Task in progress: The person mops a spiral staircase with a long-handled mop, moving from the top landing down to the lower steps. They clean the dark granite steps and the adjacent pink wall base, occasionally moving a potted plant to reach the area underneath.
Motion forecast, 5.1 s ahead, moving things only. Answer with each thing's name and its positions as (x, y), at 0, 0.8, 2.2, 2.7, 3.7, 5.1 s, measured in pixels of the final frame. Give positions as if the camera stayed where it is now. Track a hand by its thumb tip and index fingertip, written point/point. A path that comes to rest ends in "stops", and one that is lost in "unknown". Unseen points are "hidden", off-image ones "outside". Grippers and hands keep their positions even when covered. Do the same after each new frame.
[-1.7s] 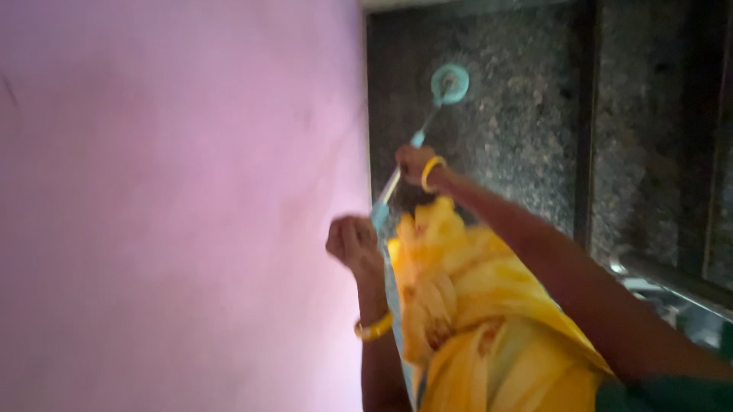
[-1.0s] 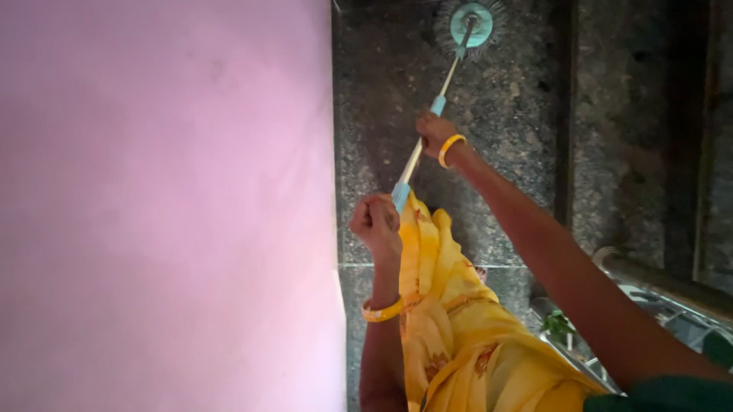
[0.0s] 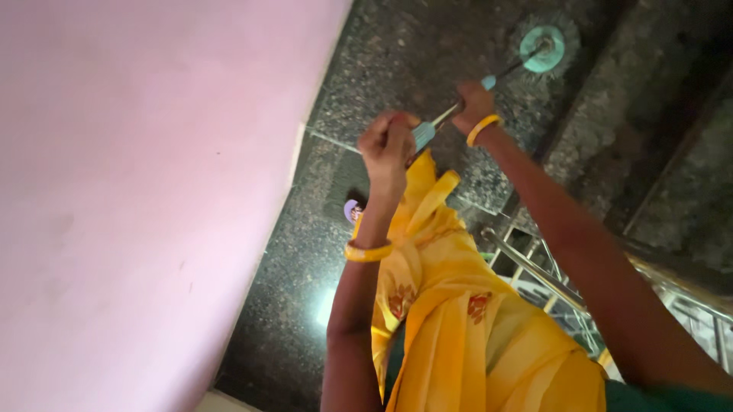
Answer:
long-handled teal spin mop: (488, 84) (305, 100) outside (489, 5) (320, 110) (322, 156)
left hand: (401, 118)/(413, 124) (221, 222)/(238, 222) (369, 33)/(378, 37) (392, 53)/(400, 58) (239, 228)/(251, 221) (249, 249)/(261, 250)
right hand: (455, 100)/(461, 95) (312, 140)/(309, 127) (435, 15)/(435, 9) (452, 56)/(459, 48) (328, 142)/(329, 135) (327, 171)/(327, 165)

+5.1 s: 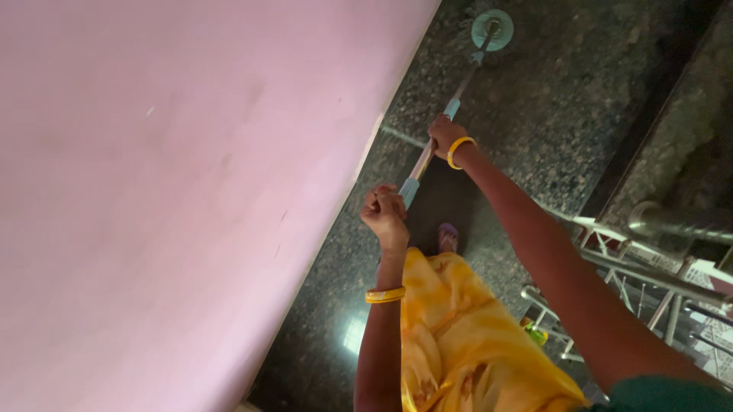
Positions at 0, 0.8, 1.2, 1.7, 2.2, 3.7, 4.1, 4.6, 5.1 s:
long-handled teal spin mop: (451, 109) (566, 109) (489, 144) (340, 245) (338, 240) (496, 257) (415, 252) (359, 265) (463, 281)
left hand: (381, 188)/(392, 192) (476, 155)/(485, 158) (395, 208)/(405, 209) (229, 363)/(241, 362) (244, 352)/(258, 352) (388, 291)/(397, 299) (298, 350)/(315, 350) (220, 379)/(238, 383) (330, 321)/(342, 330)
right hand: (433, 141)/(433, 136) (524, 143)/(528, 133) (458, 172)/(460, 164) (330, 261)/(331, 253) (335, 255)/(337, 248) (450, 247)/(455, 244) (382, 251)/(385, 246) (330, 271)/(335, 268) (421, 271)/(424, 268)

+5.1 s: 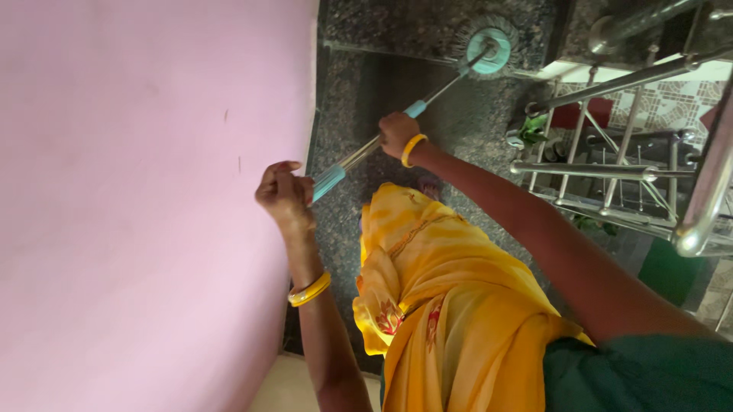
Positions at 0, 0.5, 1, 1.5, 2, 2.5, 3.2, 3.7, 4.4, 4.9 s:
long-handled teal spin mop: (416, 110) (448, 106) (361, 173) (330, 236) (331, 286) (340, 306) (323, 206) (330, 172) (428, 167) (398, 217)
left hand: (283, 164)/(297, 168) (331, 164)/(349, 168) (275, 301)/(295, 298) (285, 340)/(296, 339) (234, 408)/(252, 396) outside (311, 293)/(322, 289) (312, 251)/(325, 251) (368, 232)/(379, 238) (345, 308)/(356, 309)
right hand: (385, 137)/(387, 133) (418, 131)/(422, 129) (358, 187)/(357, 183) (341, 242)/(338, 239) (326, 283)/(330, 278) (346, 300)/(345, 294) (335, 211)/(334, 208) (339, 183)/(336, 180) (413, 183)/(413, 179) (390, 232)/(391, 228)

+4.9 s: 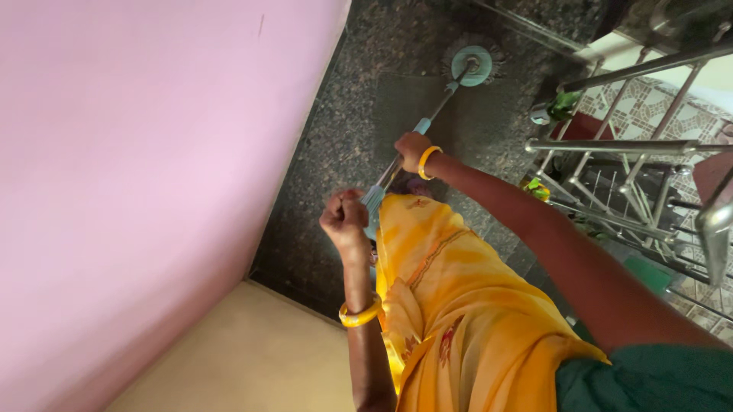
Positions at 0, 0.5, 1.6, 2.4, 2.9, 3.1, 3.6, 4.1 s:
long-handled teal spin mop: (423, 126) (325, 214) (396, 125) (517, 121) (518, 132) (518, 135) (487, 164) (483, 198)
left hand: (349, 194)/(361, 199) (242, 324)/(256, 322) (341, 206)/(354, 213) (457, 164)/(464, 170) (460, 184)/(465, 189) (460, 179)/(466, 186) (422, 183)/(427, 196) (421, 210)/(426, 224)
right hand: (399, 158)/(402, 153) (317, 233)/(319, 228) (382, 151)/(382, 145) (483, 140)/(488, 140) (482, 153)/(485, 149) (477, 154)/(482, 152) (438, 170)/(442, 168) (437, 188)/(440, 188)

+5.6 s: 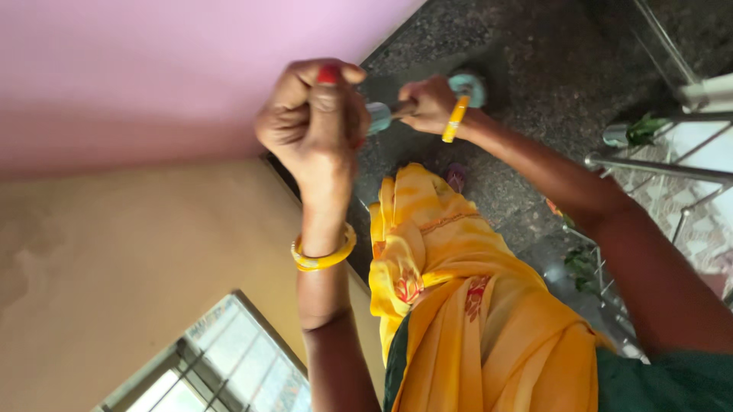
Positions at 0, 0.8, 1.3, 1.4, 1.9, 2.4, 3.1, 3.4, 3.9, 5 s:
long-handled teal spin mop: (403, 109) (406, 94) (494, 59) (496, 66) (525, 47) (561, 65) (514, 77) (546, 54) (623, 46) (471, 106)
left hand: (323, 77)/(350, 86) (333, 157)/(351, 165) (418, 124)/(430, 133) (423, 125)/(435, 133) (469, 81)/(480, 87) (493, 102)/(504, 111) (489, 4)/(499, 23) outside (704, 16)/(716, 2) (479, 152)/(462, 145)
right hand: (399, 115)/(410, 109) (382, 116)/(393, 116) (458, 95)/(466, 93) (458, 100)/(462, 99) (486, 75)/(491, 75) (515, 96)/(517, 93) (477, 83)/(485, 78) (497, 61)/(509, 62) (578, 61)/(584, 48) (428, 123)/(437, 119)

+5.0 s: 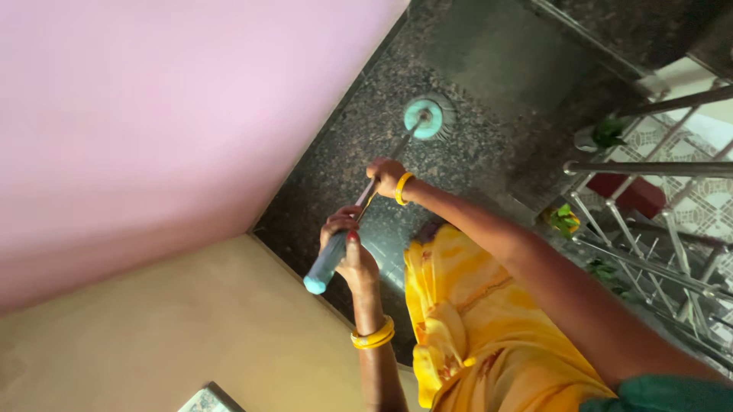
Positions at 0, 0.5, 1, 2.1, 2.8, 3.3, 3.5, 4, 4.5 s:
long-handled teal spin mop: (385, 169) (377, 152) (429, 215) (424, 237) (450, 271) (496, 244) (492, 246) (464, 260) (463, 203)
left hand: (357, 232)/(351, 223) (367, 225)/(371, 227) (420, 292)/(425, 296) (425, 317)/(429, 318) (397, 339)/(398, 337) (432, 311)/(433, 301) (467, 296)/(455, 285) (521, 250)/(484, 244) (529, 192)/(527, 186)
right hand: (369, 183)/(377, 179) (376, 164)/(377, 160) (409, 213)/(415, 209) (414, 229)/(416, 226) (430, 253)/(438, 249) (493, 217)/(496, 212) (496, 217)/(503, 211) (489, 239)/(489, 233) (562, 151)/(566, 143)

